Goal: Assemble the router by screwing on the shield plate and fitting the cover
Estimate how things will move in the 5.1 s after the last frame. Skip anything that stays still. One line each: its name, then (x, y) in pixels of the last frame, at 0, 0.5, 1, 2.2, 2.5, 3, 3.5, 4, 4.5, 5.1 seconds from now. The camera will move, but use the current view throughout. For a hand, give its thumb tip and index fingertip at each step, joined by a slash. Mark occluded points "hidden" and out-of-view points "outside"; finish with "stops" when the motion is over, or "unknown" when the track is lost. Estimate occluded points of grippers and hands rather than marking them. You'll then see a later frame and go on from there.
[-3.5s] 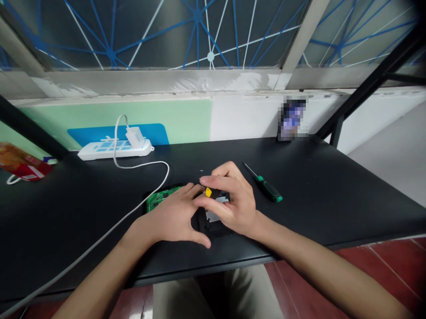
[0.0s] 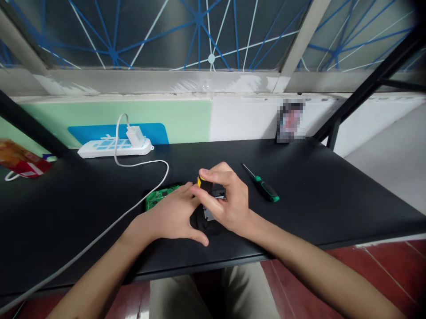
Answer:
yellow and black screwdriver: (204, 186) (223, 167) (238, 165) (245, 163) (246, 163) (245, 164) (243, 165) (243, 165) (242, 165) hidden
black router cover with metal shield plate: (212, 214) (218, 212) (220, 212) (245, 212) (257, 212) (262, 215) stops
green circuit board: (159, 199) (159, 199) (159, 199) (159, 199) (159, 199) (159, 199) (168, 207) (193, 219) (217, 213) (210, 205)
black router housing tray: (144, 202) (144, 202) (144, 202) (144, 202) (144, 202) (144, 202) (170, 211) (194, 222) (216, 216) (210, 208)
left hand: (212, 245)/(215, 200) (212, 245)/(214, 199) (209, 244)/(212, 199) (233, 245)/(232, 202) (247, 243)/(243, 201) (215, 227)/(211, 186) (169, 230)/(163, 186) (189, 246)/(187, 194) (215, 240)/(210, 187) (210, 231)/(206, 182)
right hand: (193, 190)/(199, 177) (213, 174)/(221, 150) (235, 167)/(233, 157) (235, 158)/(241, 150) (235, 158)/(241, 151) (235, 159)/(240, 152) (234, 160)/(239, 153) (233, 160)/(238, 153) (231, 162)/(236, 155) (222, 173)/(224, 161)

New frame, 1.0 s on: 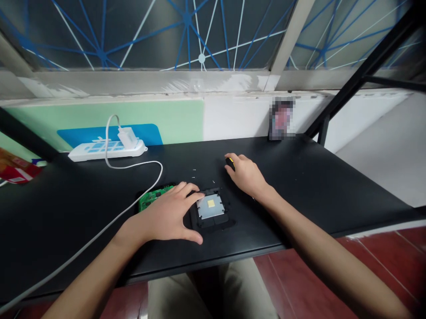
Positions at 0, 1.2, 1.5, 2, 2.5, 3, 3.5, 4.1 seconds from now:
black router cover with metal shield plate: (211, 210) (235, 209) (247, 209) (251, 211) stops
green circuit board: (153, 200) (153, 200) (153, 200) (153, 200) (161, 207) (185, 218) (208, 211) (201, 203)
black router housing tray: (138, 203) (138, 203) (138, 203) (138, 203) (163, 212) (186, 221) (208, 214) (202, 207)
left hand: (204, 242)/(206, 198) (227, 243)/(226, 201) (241, 240)/(237, 198) (209, 226)/(204, 186) (163, 231)/(157, 187) (184, 246)/(181, 194) (210, 239)/(204, 186) (204, 230)/(200, 181)
right hand: (229, 165)/(227, 156) (228, 157)/(234, 148) (229, 157)/(234, 150) (228, 157)/(234, 151) (227, 158)/(233, 152) (227, 158)/(231, 152) (225, 161)/(230, 154) (216, 172)/(217, 160)

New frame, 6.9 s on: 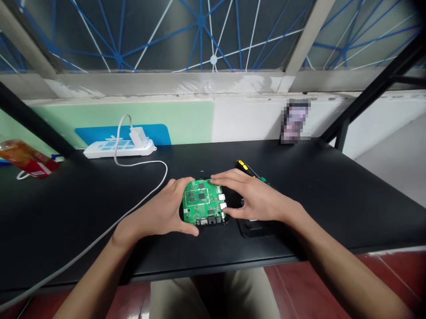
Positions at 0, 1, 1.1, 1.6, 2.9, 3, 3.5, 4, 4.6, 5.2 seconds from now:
green circuit board: (203, 203) (205, 190) (205, 191) (206, 188) (204, 182) (204, 181) (206, 181) (210, 183) (208, 179) (208, 178)
left hand: (200, 234)/(197, 183) (198, 212)/(199, 166) (198, 211)/(200, 167) (198, 207)/(197, 164) (195, 199)/(192, 159) (196, 199)/(192, 159) (206, 204)/(202, 159) (207, 198)/(211, 159) (219, 211)/(197, 153) (218, 210)/(196, 149)
right hand: (225, 210)/(210, 183) (225, 199)/(215, 170) (225, 198)/(215, 169) (224, 202)/(214, 166) (216, 200)/(220, 151) (216, 200)/(220, 151) (217, 199)/(221, 150) (214, 206)/(225, 151) (209, 218)/(215, 146) (210, 210)/(224, 143)

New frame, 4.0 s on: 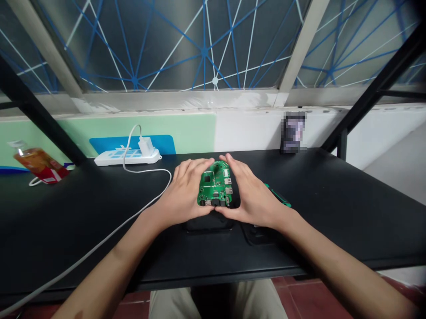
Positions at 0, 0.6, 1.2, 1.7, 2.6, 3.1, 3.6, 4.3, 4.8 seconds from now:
green circuit board: (214, 185) (212, 181) (212, 179) (214, 174) (210, 180) (209, 179) (209, 180) stops
left hand: (211, 203)/(214, 161) (223, 213)/(201, 155) (222, 212)/(200, 152) (206, 191)/(195, 149) (203, 200)/(205, 157) (202, 198)/(204, 156) (206, 202)/(206, 158) (210, 199)/(213, 162) (219, 212)/(197, 149)
right hand: (218, 210)/(228, 153) (213, 223)/(218, 150) (214, 213)/(227, 146) (217, 195)/(230, 145) (221, 202)/(223, 150) (222, 199)/(228, 147) (219, 200)/(224, 150) (214, 210)/(226, 154) (216, 223)/(225, 151)

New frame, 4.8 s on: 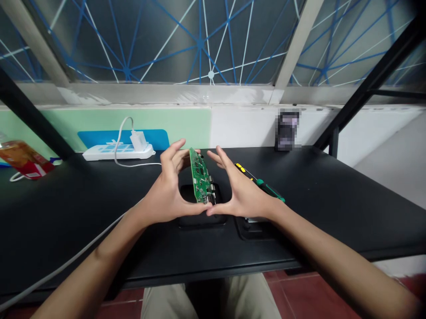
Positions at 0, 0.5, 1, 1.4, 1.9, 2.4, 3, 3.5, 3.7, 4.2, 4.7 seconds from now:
green circuit board: (202, 177) (204, 175) (207, 174) (207, 176) (202, 179) (201, 183) (203, 190) (201, 196) stops
black router housing tray: (202, 214) (202, 214) (202, 214) (202, 214) (202, 214) (202, 214) (202, 214) (200, 211) (200, 210) (198, 206) (198, 205)
left hand: (211, 206)/(189, 141) (205, 202)/(187, 141) (200, 196)/(191, 141) (196, 196)/(198, 148) (192, 202)/(189, 143) (191, 204)/(191, 148) (195, 239)/(187, 168) (195, 233)/(186, 171) (194, 231)/(185, 172) (193, 230)/(186, 178) (193, 231)/(186, 176)
right hand: (208, 218)/(219, 144) (210, 205)/(221, 142) (213, 198)/(224, 141) (215, 199)/(222, 141) (225, 190)/(223, 140) (225, 194)/(220, 145) (226, 197)/(218, 148) (223, 203)/(213, 155) (223, 204)/(212, 156) (221, 207)/(211, 156) (221, 207)/(210, 158)

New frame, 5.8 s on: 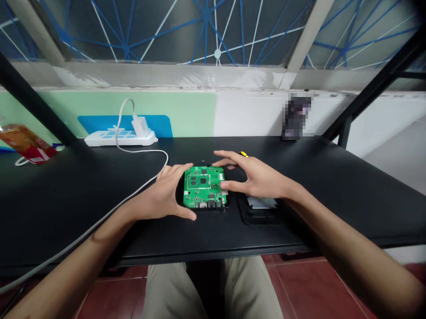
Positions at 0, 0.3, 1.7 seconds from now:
left hand: (199, 218)/(195, 165) (197, 219)/(195, 171) (199, 215)/(199, 181)

